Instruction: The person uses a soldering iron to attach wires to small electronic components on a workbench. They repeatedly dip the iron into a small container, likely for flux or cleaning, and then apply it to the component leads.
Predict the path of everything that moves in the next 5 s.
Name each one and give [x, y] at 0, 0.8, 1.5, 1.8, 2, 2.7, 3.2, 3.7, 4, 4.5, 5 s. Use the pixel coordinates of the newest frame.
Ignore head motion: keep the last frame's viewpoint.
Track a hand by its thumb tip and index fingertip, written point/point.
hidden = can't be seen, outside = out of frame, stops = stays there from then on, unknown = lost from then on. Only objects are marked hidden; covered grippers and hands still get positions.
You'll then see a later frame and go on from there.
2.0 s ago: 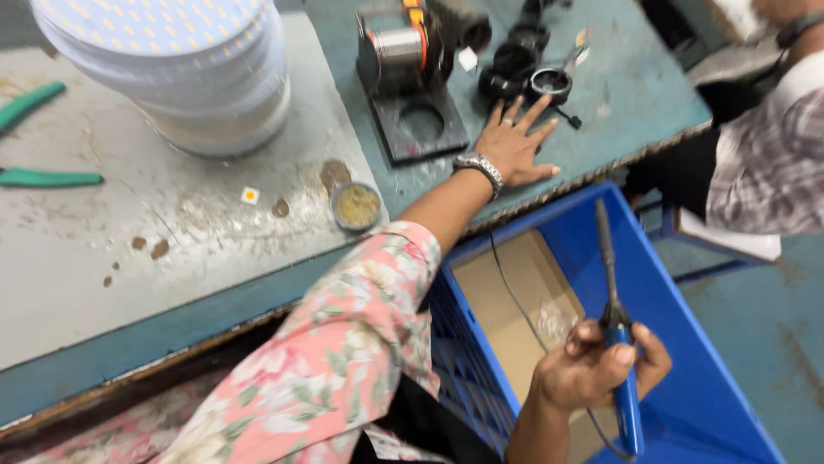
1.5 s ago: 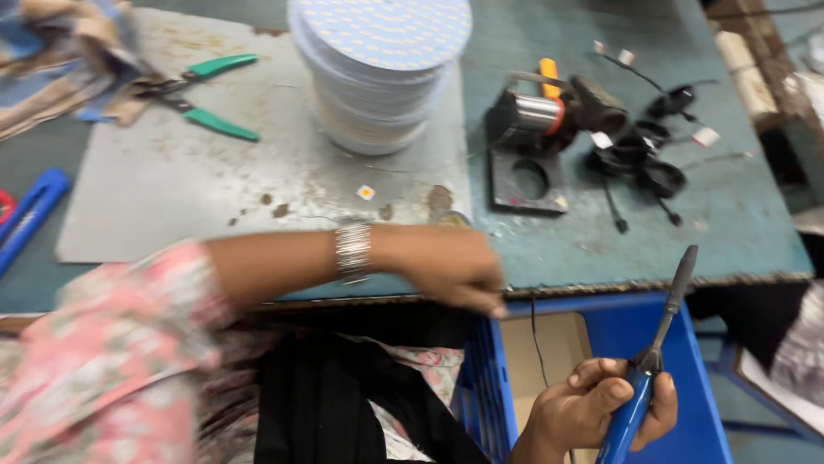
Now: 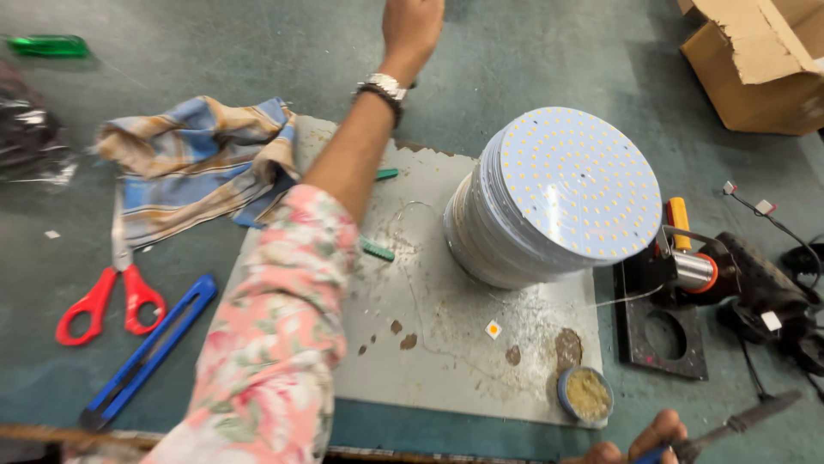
blue soldering iron: hidden [647, 413] [566, 454] [545, 463] outside [551, 459] outside outside outside [658, 426] [513, 339]
small blue flux tub: [586, 394] [574, 400] [481, 449] [456, 463] outside [466, 456] outside outside outside [589, 408] [594, 405]
round black housing with cable: hidden [257, 377] [275, 408] [274, 405] [275, 404] [274, 403] [273, 400] [271, 397] [270, 399] [257, 385] [269, 338]
left hand: outside/[436, 6] [392, 397]/[391, 380] [414, 458]/[405, 454] outside outside/[405, 462] outside/[396, 463] outside/[403, 460] outside/[403, 455] outside/[404, 456] [397, 388]/[391, 390] [410, 371]/[403, 373]

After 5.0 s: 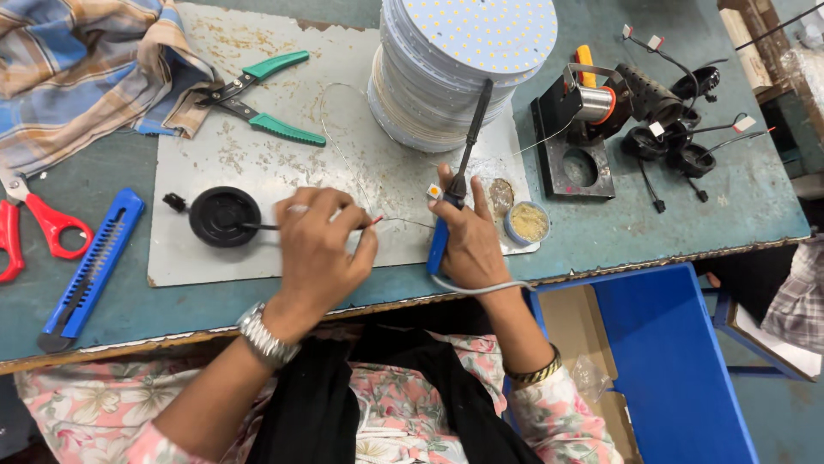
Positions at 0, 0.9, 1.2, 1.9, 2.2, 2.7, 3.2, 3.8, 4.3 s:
blue soldering iron: [456, 191] [478, 211] [458, 201] [431, 217] [465, 226] [444, 225] [445, 225] [467, 228] [466, 232]
round black housing with cable: [225, 217] [222, 204] [222, 204] [223, 203] [224, 202] [247, 202] [240, 207] [252, 207] [268, 203]
small white LED chip with yellow centre: [434, 191] [434, 191] [434, 191] [383, 231] [398, 245] [400, 247] [398, 248] [411, 247] [411, 251]
left hand: [368, 224]/[362, 226] [355, 255]/[349, 253] [357, 256]/[353, 253] [351, 262]/[348, 256] [356, 262]/[351, 256] [376, 269]/[368, 260] [359, 260]/[367, 250] [371, 282]/[372, 274] [392, 273]/[387, 263]
right hand: [446, 226]/[437, 206] [431, 234]/[451, 207] [423, 233]/[436, 205] [396, 247]/[408, 229] [427, 250]/[438, 237] [409, 252]/[423, 237] [405, 253]/[425, 235] [421, 254]/[447, 236] [420, 256]/[447, 241]

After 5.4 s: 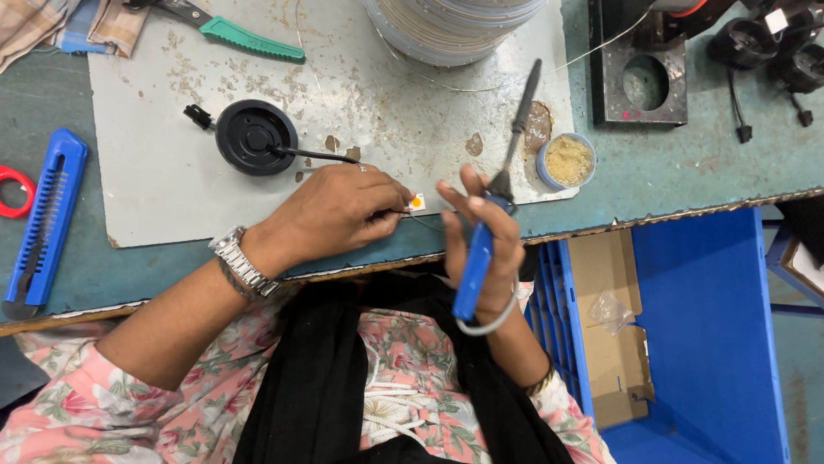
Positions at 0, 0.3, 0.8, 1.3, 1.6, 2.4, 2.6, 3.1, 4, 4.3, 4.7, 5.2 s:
blue soldering iron: [497, 196] [586, 241] [560, 233] [487, 223] [489, 253] [547, 222] [545, 220] [549, 211] [544, 210] [541, 207] [584, 223] [498, 215]
round black housing with cable: [256, 137] [259, 136] [269, 128] [275, 125] [276, 124] [285, 119] [287, 118] [289, 118] [288, 117] [288, 117] [287, 119] [212, 93]
small white LED chip with yellow centre: [416, 201] [416, 201] [416, 201] [416, 201] [416, 201] [416, 201] [416, 201] [416, 201] [416, 201] [416, 201] [416, 201] [355, 197]
thin solder wire strand: [324, 113] [324, 113] [324, 113] [332, 108] [332, 109] [342, 98] [342, 98] [342, 98] [342, 98] [342, 98] [342, 98] [335, 100]
left hand: [395, 219]/[400, 206] [397, 215]/[401, 206] [402, 210]/[408, 199] [409, 209]/[409, 196] [406, 210]/[409, 197] [414, 203]/[422, 193] [415, 202]/[424, 193] [415, 201]/[422, 193] [415, 202]/[423, 192] [415, 202]/[423, 192] [414, 204]/[422, 193] [350, 207]/[352, 196]
right hand: [448, 214]/[477, 200] [575, 283]/[613, 236] [587, 228]/[583, 223] [455, 255]/[469, 244] [460, 283]/[475, 270] [562, 211]/[562, 211] [557, 205]/[558, 207] [557, 196]/[559, 196] [548, 192]/[551, 194] [548, 191]/[551, 193] [614, 221]/[609, 212] [476, 255]/[486, 237]

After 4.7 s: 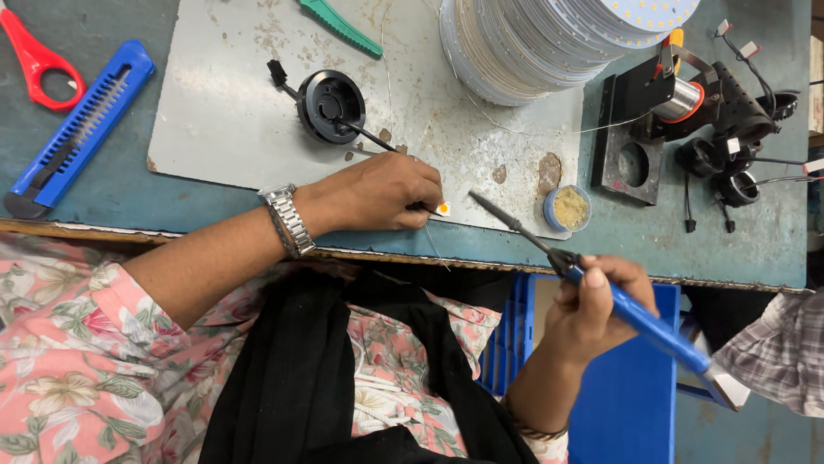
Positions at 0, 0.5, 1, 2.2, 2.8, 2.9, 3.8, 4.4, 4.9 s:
blue soldering iron: [570, 267] [509, 241] [435, 170] [434, 132] [407, 163] [406, 158] [401, 156] [401, 157] [433, 182]
round black housing with cable: [331, 107] [278, 61] [299, 33] [300, 38] [268, 53] [262, 52] [253, 47] stops
small white LED chip with yellow centre: [443, 209] [389, 193] hidden hidden hidden hidden [353, 187] stops
left hand: [424, 216]/[433, 208] [371, 202]/[374, 193] [382, 173]/[387, 159] [374, 182]/[384, 176] [350, 213]/[360, 198] [347, 213]/[350, 199] [332, 203]/[328, 193] stops
right hand: [597, 269]/[591, 262] [480, 272]/[495, 257] [419, 171]/[421, 145] [399, 164]/[425, 143] [370, 199]/[397, 176] [367, 197]/[393, 175] [361, 197]/[388, 173] [363, 196]/[391, 171] [402, 209]/[419, 189]

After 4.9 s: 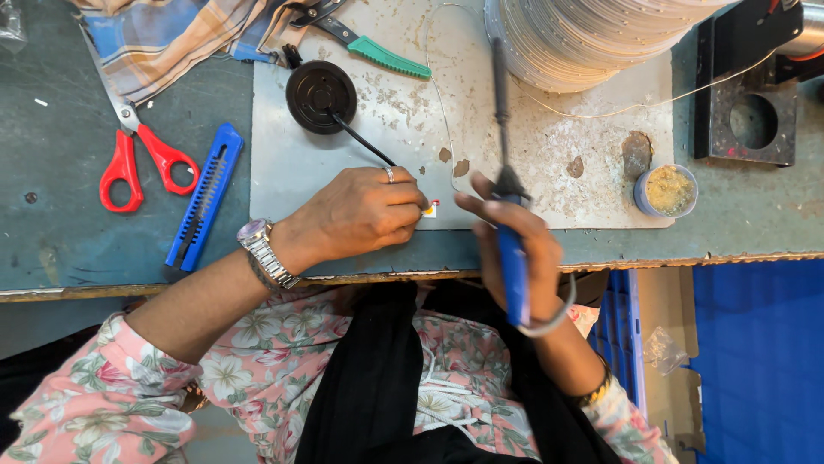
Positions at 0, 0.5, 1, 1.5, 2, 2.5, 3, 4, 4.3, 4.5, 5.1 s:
blue soldering iron: [509, 191] [591, 268] [533, 244] [523, 241] [529, 241] [516, 243] [509, 243] [519, 242] [506, 240] [503, 240] [526, 241]
right hand: [479, 222]/[494, 202] [598, 268]/[597, 251] [521, 234]/[520, 226] [515, 232]/[512, 226] [517, 231]/[516, 222] [507, 232]/[504, 227] [499, 233]/[497, 231] [508, 233]/[507, 228] [499, 233]/[496, 228] [495, 232]/[493, 230] [518, 233]/[515, 228]

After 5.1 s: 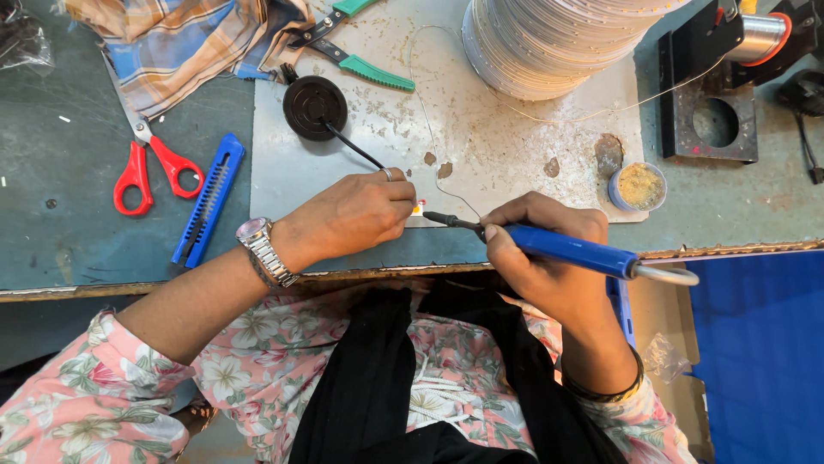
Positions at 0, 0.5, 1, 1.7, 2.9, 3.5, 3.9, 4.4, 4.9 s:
blue soldering iron: [505, 235] [588, 255] [717, 290] outside outside outside outside [818, 78] [818, 78]
round black housing with cable: [314, 108] [314, 108] [313, 99] outside hidden hidden hidden hidden hidden
small white LED chip with yellow centre: [417, 208] [417, 205] [398, 129] hidden hidden hidden hidden hidden hidden
left hand: [398, 223]/[397, 215] [391, 216]/[403, 203] [374, 134]/[383, 127] outside [572, 285]/[586, 270] outside outside [782, 205]/[820, 143] [761, 230]/[787, 195]
right hand: [497, 227]/[494, 223] [587, 248]/[587, 238] [746, 314]/[733, 297] outside outside outside outside [786, 117]/[792, 92] [773, 148]/outside

